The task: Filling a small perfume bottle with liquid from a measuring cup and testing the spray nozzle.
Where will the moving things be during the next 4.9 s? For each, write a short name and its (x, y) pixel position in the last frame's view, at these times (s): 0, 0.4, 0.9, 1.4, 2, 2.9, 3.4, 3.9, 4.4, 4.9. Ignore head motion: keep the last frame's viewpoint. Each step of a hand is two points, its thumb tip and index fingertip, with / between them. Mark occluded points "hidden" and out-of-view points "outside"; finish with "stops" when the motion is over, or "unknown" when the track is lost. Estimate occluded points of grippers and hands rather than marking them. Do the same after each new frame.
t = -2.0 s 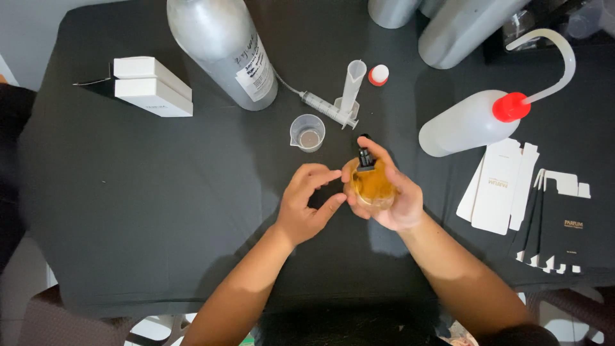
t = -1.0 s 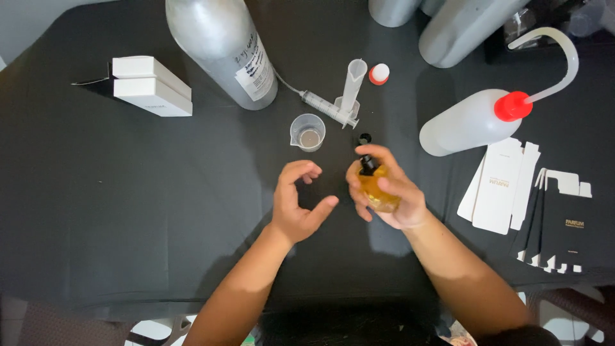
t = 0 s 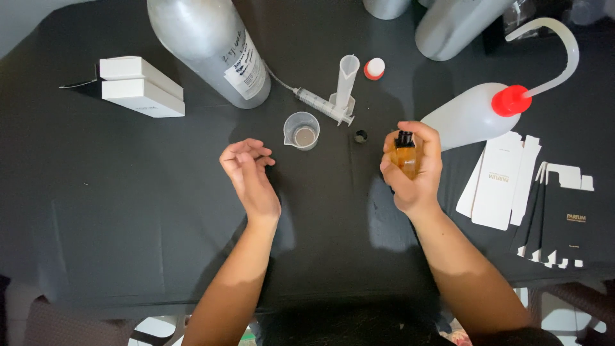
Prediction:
left hand: (239, 153)/(243, 147) (245, 151)/(249, 146) (248, 153)/(251, 145) stops

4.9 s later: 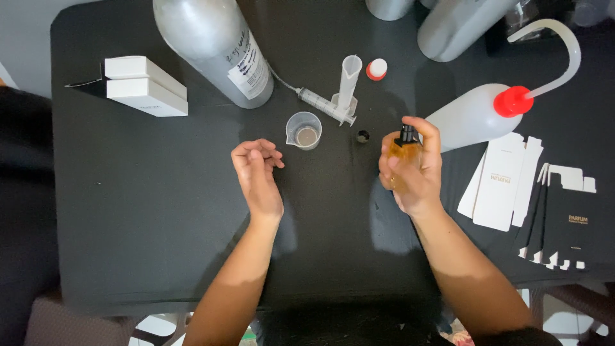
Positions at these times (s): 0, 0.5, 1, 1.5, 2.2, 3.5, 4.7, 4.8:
small amber perfume bottle with black spray nozzle: (405, 155) (405, 154) (405, 156) (401, 159) (402, 158) (404, 155) (395, 171) (398, 175)
right hand: (388, 156)/(407, 120) (392, 155)/(409, 120) (390, 158)/(407, 124) (387, 160)/(402, 128) (387, 160)/(403, 125) (402, 146)/(411, 116) (373, 161)/(399, 140) (374, 164)/(411, 141)

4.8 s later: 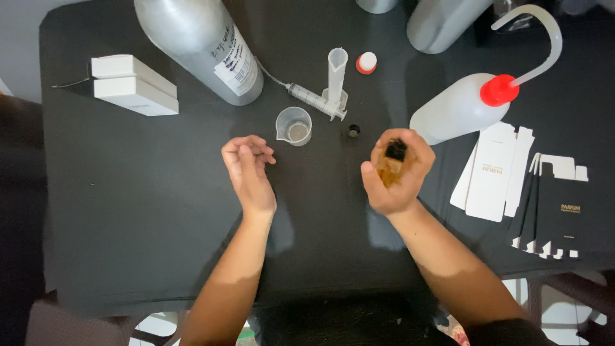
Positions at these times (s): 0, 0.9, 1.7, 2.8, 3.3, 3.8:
small amber perfume bottle with black spray nozzle: (390, 166) (500, 168) (347, 224) hidden (610, 217) hidden
right hand: (366, 156)/(402, 131) (485, 151)/(541, 144) (323, 225)/(331, 215) (601, 232)/(598, 235) (590, 232)/(597, 235) unknown

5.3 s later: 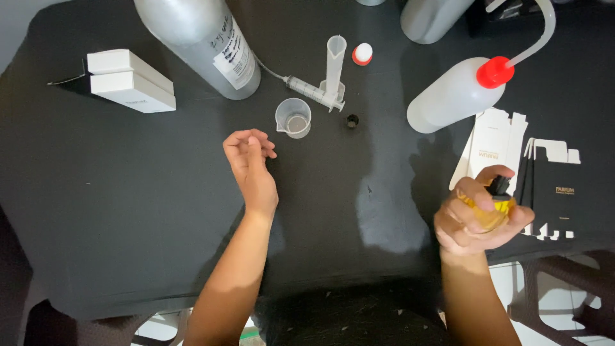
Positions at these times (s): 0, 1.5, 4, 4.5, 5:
small amber perfume bottle with black spray nozzle: (488, 205) (219, 217) hidden (457, 168) (316, 177)
left hand: (251, 140)/(252, 136) (238, 141)/(238, 137) (242, 139)/(242, 135) stops
right hand: (515, 214)/(510, 180) (208, 208)/(206, 173) unknown

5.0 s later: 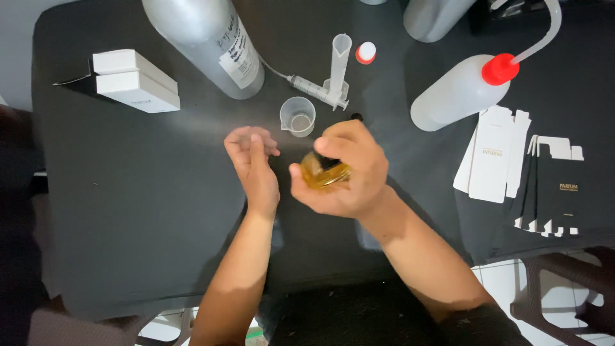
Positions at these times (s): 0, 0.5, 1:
small amber perfume bottle with black spray nozzle: (325, 169) (353, 162) (485, 177)
right hand: (296, 163)/(323, 144) (329, 180)/(355, 128) (517, 186)/(511, 139)

